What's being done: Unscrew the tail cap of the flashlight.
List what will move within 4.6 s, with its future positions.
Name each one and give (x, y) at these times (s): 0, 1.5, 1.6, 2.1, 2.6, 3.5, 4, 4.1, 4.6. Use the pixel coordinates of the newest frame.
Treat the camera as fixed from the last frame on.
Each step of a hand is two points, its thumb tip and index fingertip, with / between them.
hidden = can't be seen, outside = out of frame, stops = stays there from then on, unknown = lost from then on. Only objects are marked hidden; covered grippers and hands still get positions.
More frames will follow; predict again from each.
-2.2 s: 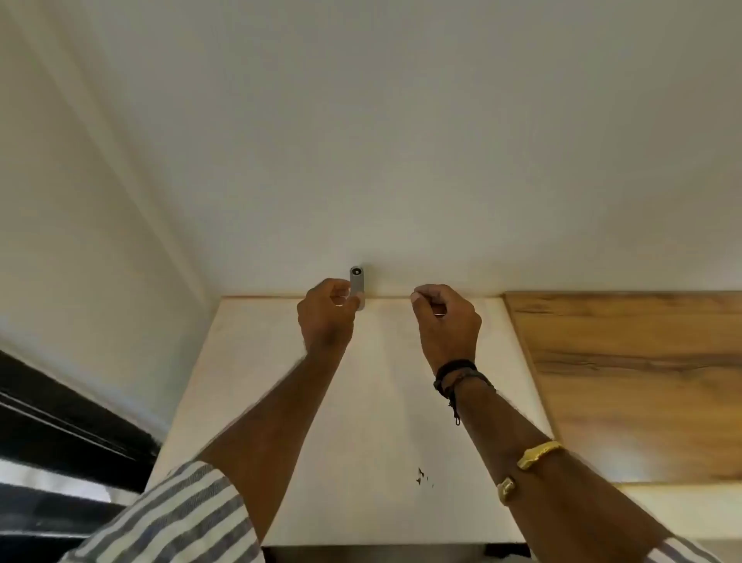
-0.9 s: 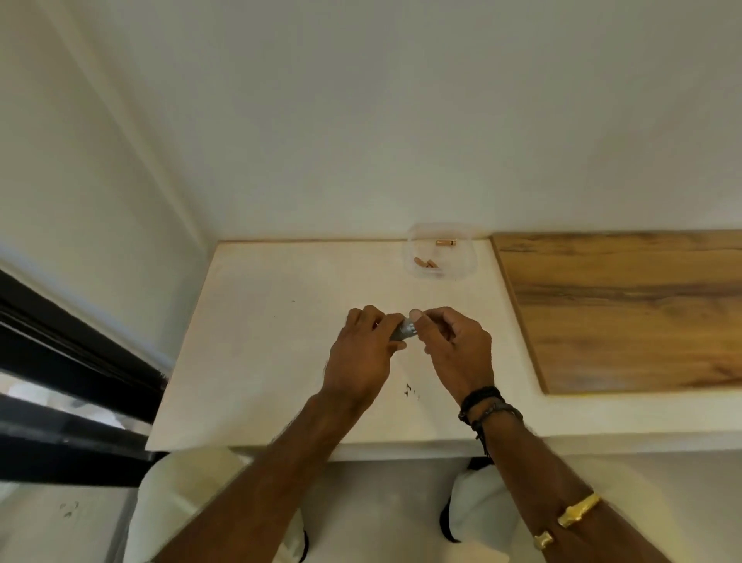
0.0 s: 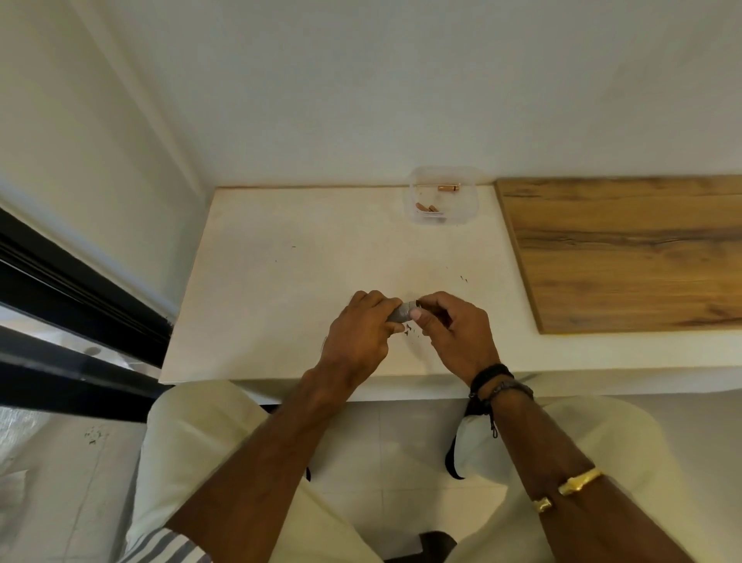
grey flashlight tail cap: (415, 309) (418, 318) (419, 317) (418, 317) (419, 317) (417, 320) (434, 304) (445, 300) (461, 306)
right hand: (415, 308)/(416, 305) (416, 319)/(415, 305) (420, 324)/(413, 308) (419, 323)/(413, 308) (418, 322)/(415, 307) (415, 315)/(417, 302) (436, 313)/(435, 287) (445, 309)/(445, 282) (459, 308)/(464, 298)

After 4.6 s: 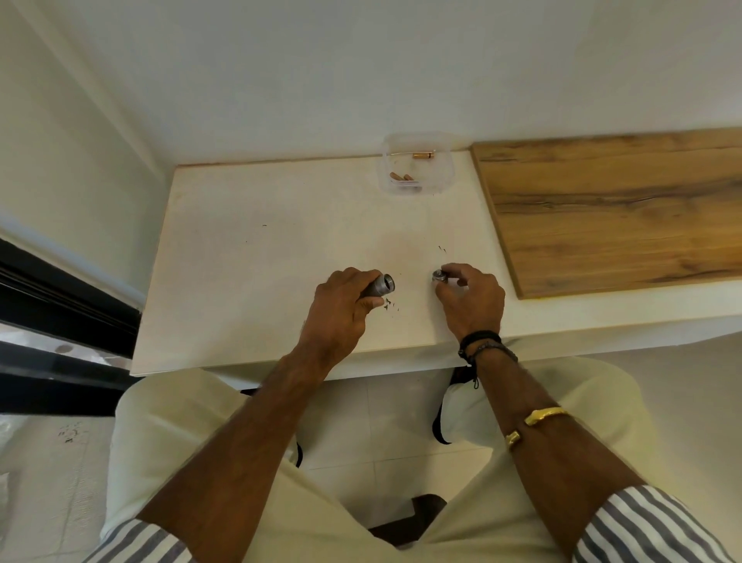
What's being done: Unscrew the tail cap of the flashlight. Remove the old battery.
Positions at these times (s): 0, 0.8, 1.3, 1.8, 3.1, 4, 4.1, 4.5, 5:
grey flashlight body: (377, 287) (390, 287) (347, 266) stops
black battery holder: hidden hidden (407, 277) (407, 272) (398, 304) (396, 291) (394, 295) (403, 297) (405, 301)
left hand: (373, 294)/(378, 278) (379, 284)/(393, 268) (347, 275)/(353, 258) (356, 277)/(349, 252) (393, 308)/(398, 287) (382, 288)/(384, 275) (382, 295)/(385, 279) (395, 293)/(397, 281) (396, 300)/(407, 281)
right hand: (437, 278)/(443, 268) (407, 292)/(397, 283) (422, 287)/(420, 275) (421, 285)/(420, 269) (404, 303)/(400, 300) (446, 268)/(448, 265) (461, 267)/(464, 261) (458, 278)/(460, 272) (451, 276)/(459, 268)

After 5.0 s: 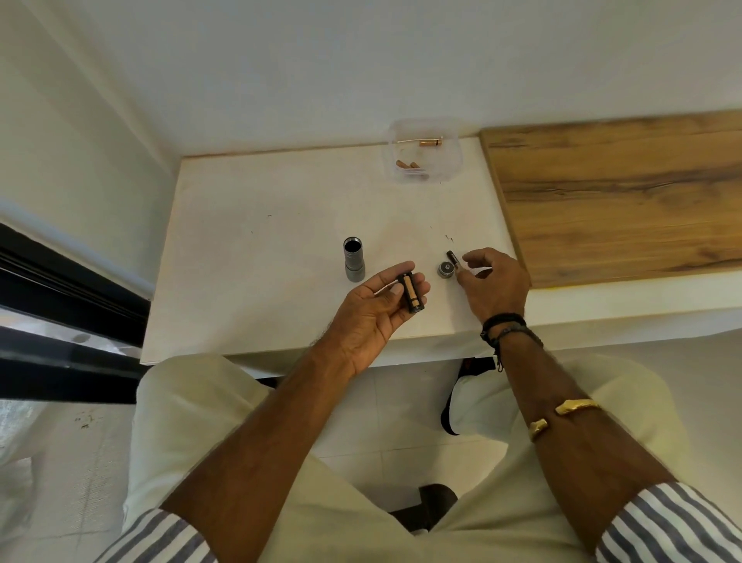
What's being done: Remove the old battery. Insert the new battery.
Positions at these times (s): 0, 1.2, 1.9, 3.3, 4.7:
black battery holder: (410, 291) (398, 301) (397, 293) (395, 307) (399, 306)
copper battery with dark band: (409, 290) (400, 300) (467, 252) (463, 266) (463, 266)
left hand: (401, 290)/(412, 271) (394, 289)/(399, 281) stops
right hand: (458, 266)/(466, 258) (412, 308)/(400, 306) (471, 258)/(474, 251) (400, 313)/(391, 302) (409, 296)/(412, 289)

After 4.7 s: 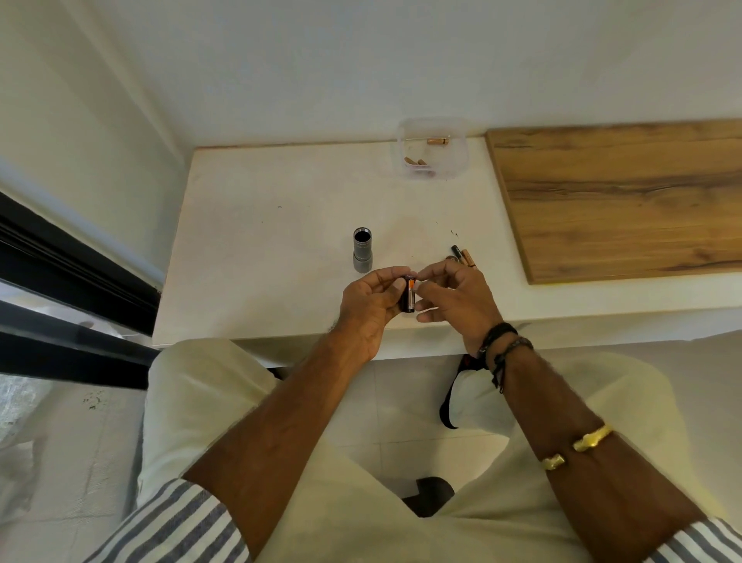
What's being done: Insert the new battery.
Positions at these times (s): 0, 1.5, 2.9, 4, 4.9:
black battery holder: (406, 295) (425, 279) (426, 267) (424, 260) (421, 269)
silver and orange battery: (412, 295) (432, 275) (474, 256) stops
copper battery: (421, 163) (421, 163) (421, 163) (419, 159) (435, 222)
left hand: (401, 284)/(409, 274) (424, 275)/(422, 262) (416, 264)/(420, 252) (415, 256)/(417, 245) (412, 263)/(416, 253)
right hand: (416, 286)/(419, 279) (440, 265)/(435, 258) (478, 259)/(481, 256) (426, 154)/(426, 149) (445, 227)/(436, 212)

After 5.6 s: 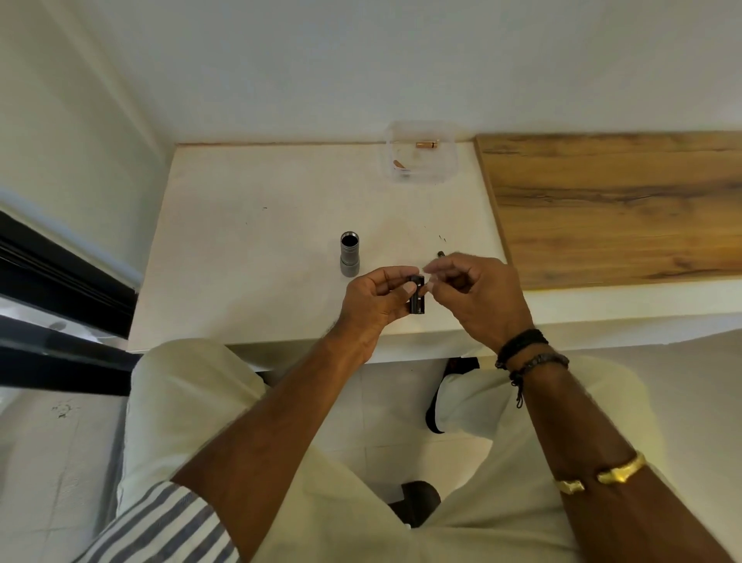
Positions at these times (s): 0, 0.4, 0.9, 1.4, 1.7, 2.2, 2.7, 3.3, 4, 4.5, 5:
black battery holder: (416, 295) (413, 292) (416, 296) (413, 279) (408, 271) (408, 271) (410, 269) (407, 276) (416, 289) stops
copper battery: (428, 287) (419, 295) (421, 297) (412, 278) hidden hidden hidden hidden hidden hidden hidden
copper battery: (400, 165) (400, 165) (400, 165) (400, 165) (400, 165) (398, 165) (408, 139) (418, 260) (426, 286) (420, 295) (417, 288)
left hand: (411, 286)/(414, 273) (408, 283)/(410, 270) (410, 286)/(413, 275) (409, 272)/(413, 265) (399, 266)/(403, 256) (399, 263)/(404, 255) (402, 264)/(408, 254) (399, 272)/(404, 259) (411, 285)/(412, 266) (411, 287)/(410, 270) (413, 282)/(417, 275)
right hand: (433, 281)/(429, 268) (424, 281)/(425, 273) (425, 288)/(429, 276) (432, 240)/(438, 234) (417, 163)/(417, 157) (396, 161)/(413, 155) (412, 150)/(404, 133) (431, 266)/(427, 247) (432, 277)/(439, 268) (428, 283)/(424, 273) (435, 268)/(436, 260)

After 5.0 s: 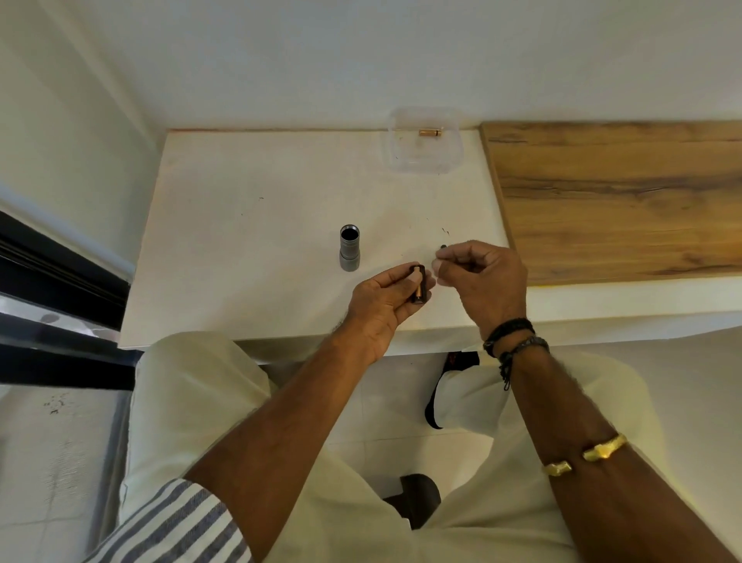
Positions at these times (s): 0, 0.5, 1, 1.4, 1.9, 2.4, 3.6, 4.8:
black battery holder: (419, 283) (405, 259) (407, 260) (406, 257) (405, 265) (406, 276) (402, 286) (419, 256)
copper battery: (430, 132) (430, 132) (432, 152) (434, 171) (436, 199) (415, 278) (404, 284) (418, 257)
left hand: (415, 279)/(419, 271) (401, 255)/(406, 247) (401, 255)/(406, 249) (399, 253)/(405, 245) (402, 261)/(407, 249) (398, 272)/(402, 258) (391, 278)/(395, 274) (369, 256)/(362, 241)
right hand: (439, 264)/(439, 256) (445, 142)/(443, 136) (435, 136)/(428, 128) (425, 128)/(417, 120) (443, 205)/(435, 187) (427, 282)/(424, 272) (424, 280)/(417, 273) (436, 254)/(441, 249)

